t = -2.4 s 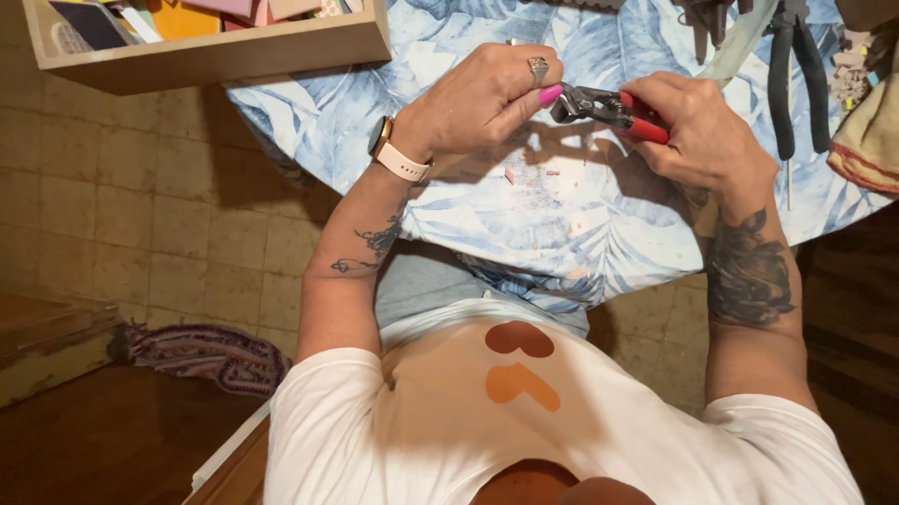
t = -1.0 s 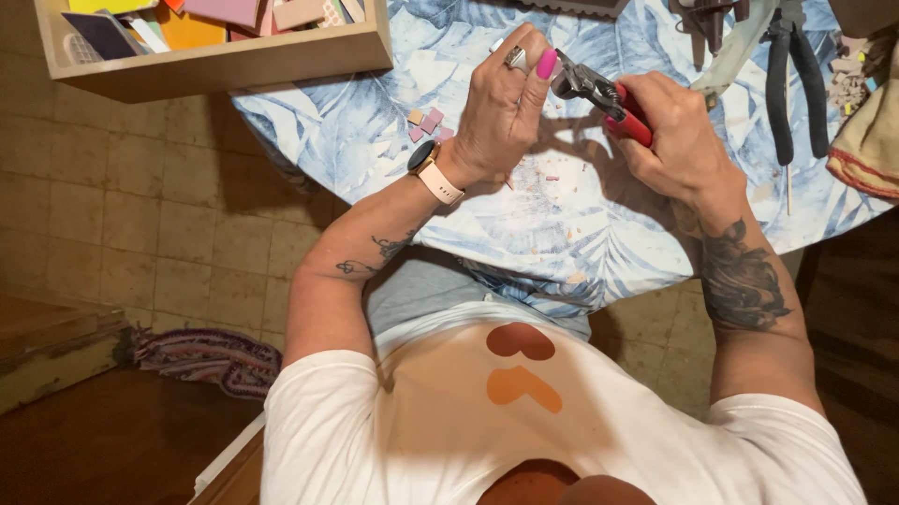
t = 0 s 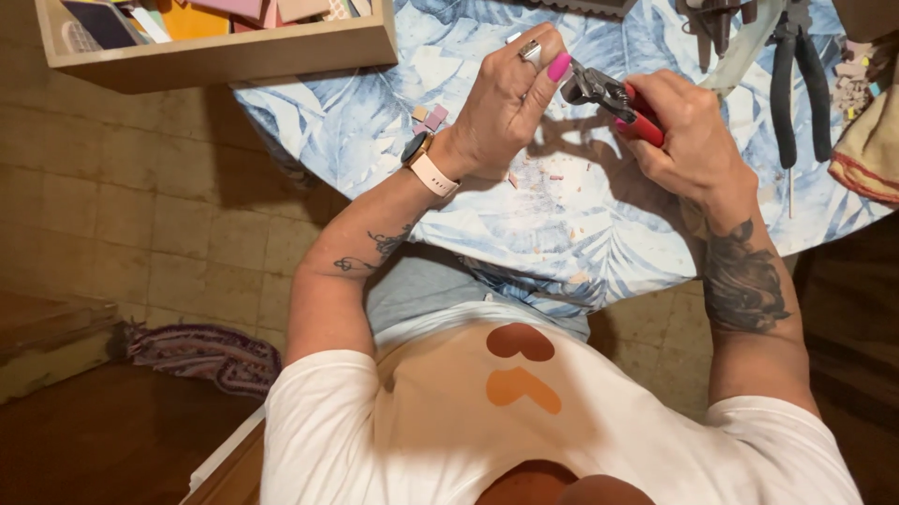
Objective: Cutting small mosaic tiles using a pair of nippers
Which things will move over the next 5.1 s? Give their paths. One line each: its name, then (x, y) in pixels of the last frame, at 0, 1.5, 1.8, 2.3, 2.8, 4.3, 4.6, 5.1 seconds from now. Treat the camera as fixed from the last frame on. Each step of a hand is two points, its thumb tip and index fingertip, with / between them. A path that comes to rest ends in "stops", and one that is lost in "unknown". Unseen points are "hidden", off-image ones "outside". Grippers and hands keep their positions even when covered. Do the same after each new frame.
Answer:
red-handled tile nippers: (615, 98) (619, 103) (648, 71) (646, 73) (655, 67) (681, 57) stops
small rounded pink tile: (570, 66) (569, 70) (561, 52) (554, 50) (576, 60) (610, 93) stops
left hand: (560, 57)/(538, 90) (556, 62)/(528, 100) (546, 43)/(552, 65) (552, 31)/(570, 30) (576, 67)/(593, 38) (602, 96)/(616, 80) stops
right hand: (634, 135)/(621, 87) (639, 132)/(631, 110) (656, 104)/(652, 91) (655, 101)/(657, 85) (638, 94)/(642, 82) (619, 95)/(623, 87) stops

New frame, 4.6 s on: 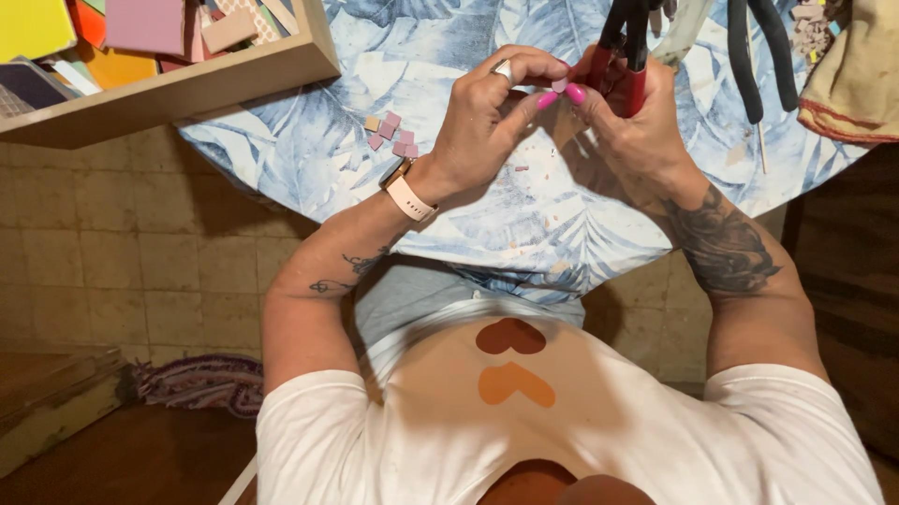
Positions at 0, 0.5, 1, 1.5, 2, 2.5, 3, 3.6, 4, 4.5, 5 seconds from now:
red-handled tile nippers: (624, 36) (626, 39) (616, 48) (586, 63) (564, 79) (567, 82) (568, 82) (569, 83) (570, 84) stops
small rounded pink tile: (559, 84) (559, 89) (543, 79) (526, 68) (504, 54) (507, 56) (507, 60) (509, 62) (510, 64) (511, 72) (507, 84)
left hand: (554, 89)/(564, 74) (551, 93)/(564, 74) (551, 90)/(541, 104) (486, 48)/(475, 82) (491, 52)/(481, 84) (494, 52)/(483, 83) (492, 58)/(493, 81) (495, 60)/(482, 94) (495, 62)/(480, 97) (496, 64)/(485, 96) (498, 76)/(489, 93)
right hand: (568, 84)/(575, 71) (569, 83)/(577, 71) (560, 91)/(567, 82) (612, 109)/(595, 71) (589, 113)/(577, 72) (586, 114)/(574, 70) (589, 117)/(577, 74) (590, 119)/(577, 79) (590, 121)/(577, 79) (605, 117)/(590, 100) (587, 115)/(574, 74)

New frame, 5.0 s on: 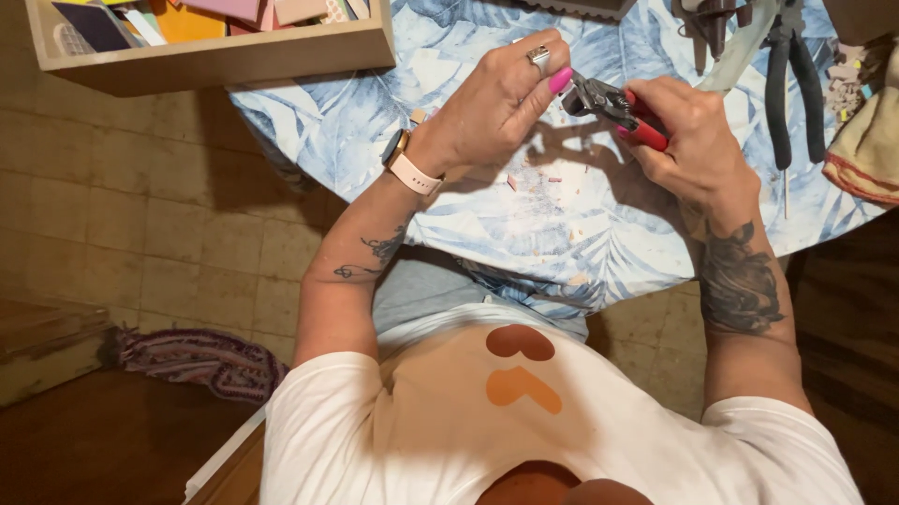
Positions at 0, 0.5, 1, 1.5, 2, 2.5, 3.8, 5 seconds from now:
small rounded pink tile: (569, 86) (567, 91) (573, 87) (578, 75) (575, 79) (571, 81) (573, 79) (541, 31)
left hand: (564, 75)/(547, 93) (565, 79)/(545, 96) (568, 77)/(541, 98) (568, 65)/(540, 97) (566, 70)/(546, 97) (563, 69)/(543, 95) (564, 68)/(546, 92) (533, 12)/(556, 27)
right hand: (628, 133)/(621, 93) (631, 142)/(621, 101) (632, 138)/(622, 103) (631, 133)/(627, 99) (639, 135)/(627, 102) (638, 137)/(623, 91) (646, 134)/(635, 96) (645, 120)/(640, 84)

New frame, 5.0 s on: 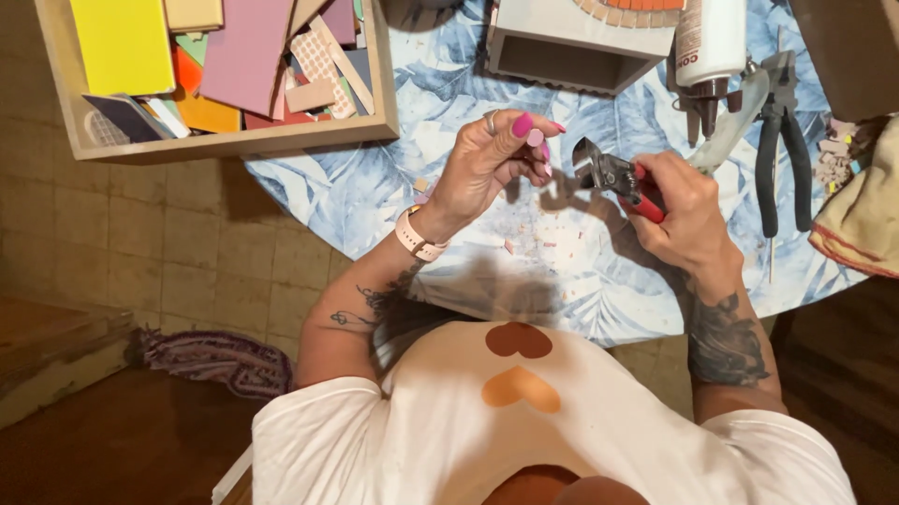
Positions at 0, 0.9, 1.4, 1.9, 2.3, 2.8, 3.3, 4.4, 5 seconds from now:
red-handled tile nippers: (621, 178) (578, 201) (578, 202) (578, 203) (580, 205) (647, 194) (657, 185) (647, 128) (622, 136)
small rounded pink tile: (535, 137) (584, 77) (615, 41) stops
small mauve square tile: hidden hidden hidden hidden hidden hidden (428, 229) (565, 127) (547, 121)
left hand: (527, 129)/(550, 135) (648, 33)/(623, 35) (627, 51)/outside (629, 43)/outside (628, 68)/outside (470, 208)/(454, 173) (423, 227)/(435, 215) (558, 139)/(560, 122) (540, 124)/(553, 103)
right hand: (636, 202)/(632, 169) (606, 217)/(613, 178) (606, 217)/(612, 178) (608, 221)/(612, 180) (609, 221)/(613, 182) (635, 218)/(622, 203) (625, 207)/(621, 202) (644, 165)/(642, 167) (640, 167)/(635, 144)

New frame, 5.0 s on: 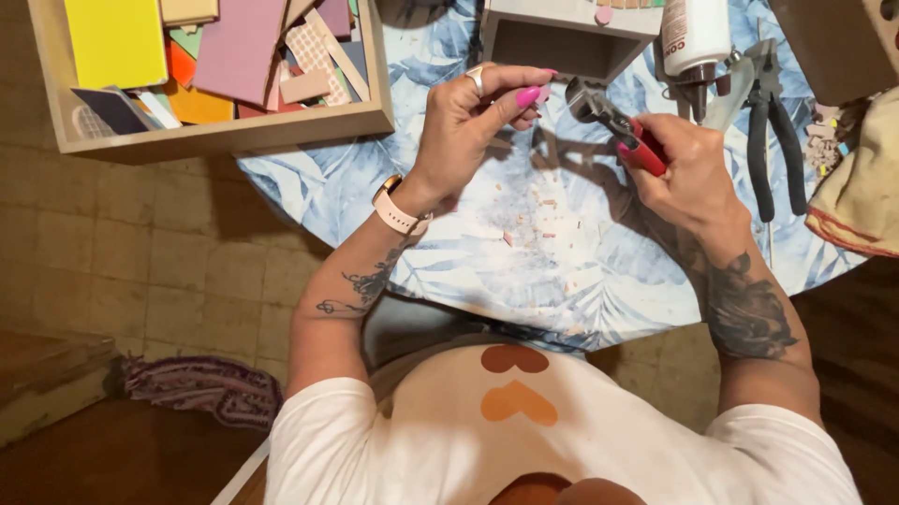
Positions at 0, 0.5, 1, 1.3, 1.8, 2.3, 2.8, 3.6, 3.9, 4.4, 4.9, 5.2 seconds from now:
red-handled tile nippers: (615, 122) (602, 136) (602, 140) (602, 141) (602, 143) (604, 144) (603, 145) (599, 155) (605, 154) (603, 150) stops
small mauve square tile: (542, 94) (551, 109) (557, 118) (558, 121) (560, 129) (561, 134) (561, 137) (554, 147) (562, 145) (561, 139) (555, 136) (553, 129)
left hand: (535, 98)/(547, 74) (549, 106)/(549, 105) (552, 108)/(554, 108) (552, 109)/(550, 106) (551, 120)/(516, 154) (552, 126)/(518, 156) (552, 130)/(525, 158) (548, 139)/(530, 154) (555, 141)/(537, 151) (555, 132)/(529, 155) (544, 132)/(512, 165) (543, 128)/(513, 173)
right hand: (635, 152)/(628, 130) (627, 166)/(620, 124) (627, 170)/(624, 121) (627, 172)/(622, 128) (624, 172)/(622, 129) (630, 174)/(622, 136) (638, 170)/(630, 148) (629, 186)/(616, 138) (631, 181)/(621, 142) (632, 179)/(623, 137) (627, 177)/(622, 147) (622, 178)/(612, 140)

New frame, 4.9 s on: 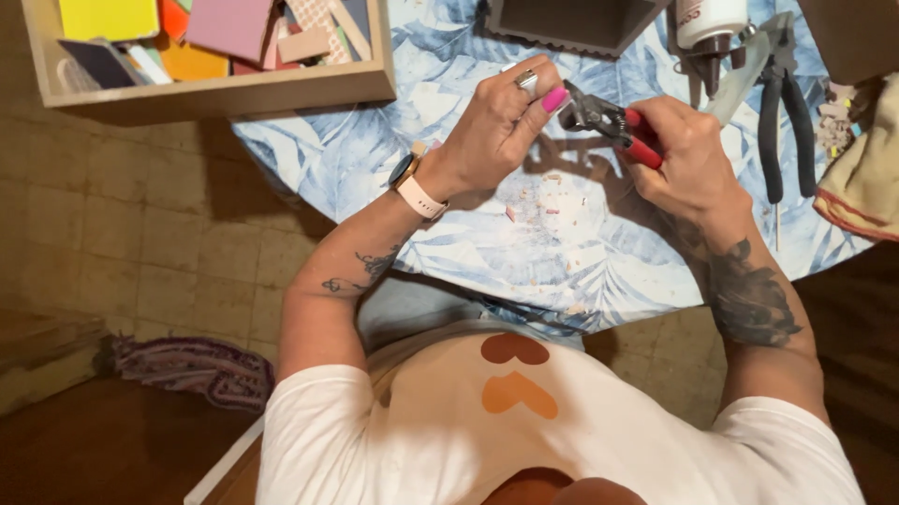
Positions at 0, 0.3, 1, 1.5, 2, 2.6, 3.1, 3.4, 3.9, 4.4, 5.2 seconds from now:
small mauve square tile: (566, 97) (563, 90) (563, 98) (567, 103) (567, 111) (572, 105) (569, 96) (572, 100) (570, 108) (569, 115) (565, 117)
left hand: (556, 91)/(519, 129) (554, 88)/(520, 139) (557, 99)/(531, 153) (560, 93)/(537, 114) (562, 101)/(543, 118) (567, 98)/(544, 119) (563, 86)/(536, 120) (564, 90)/(535, 124) (562, 95)/(536, 125) (567, 103)/(546, 123) (560, 107)/(539, 125)
right hand: (634, 152)/(631, 121) (630, 153)/(621, 113) (634, 156)/(632, 140) (624, 149)/(625, 110) (634, 160)/(624, 107) (628, 150)/(629, 116) (630, 150)/(628, 107) (633, 151)/(628, 110) stops

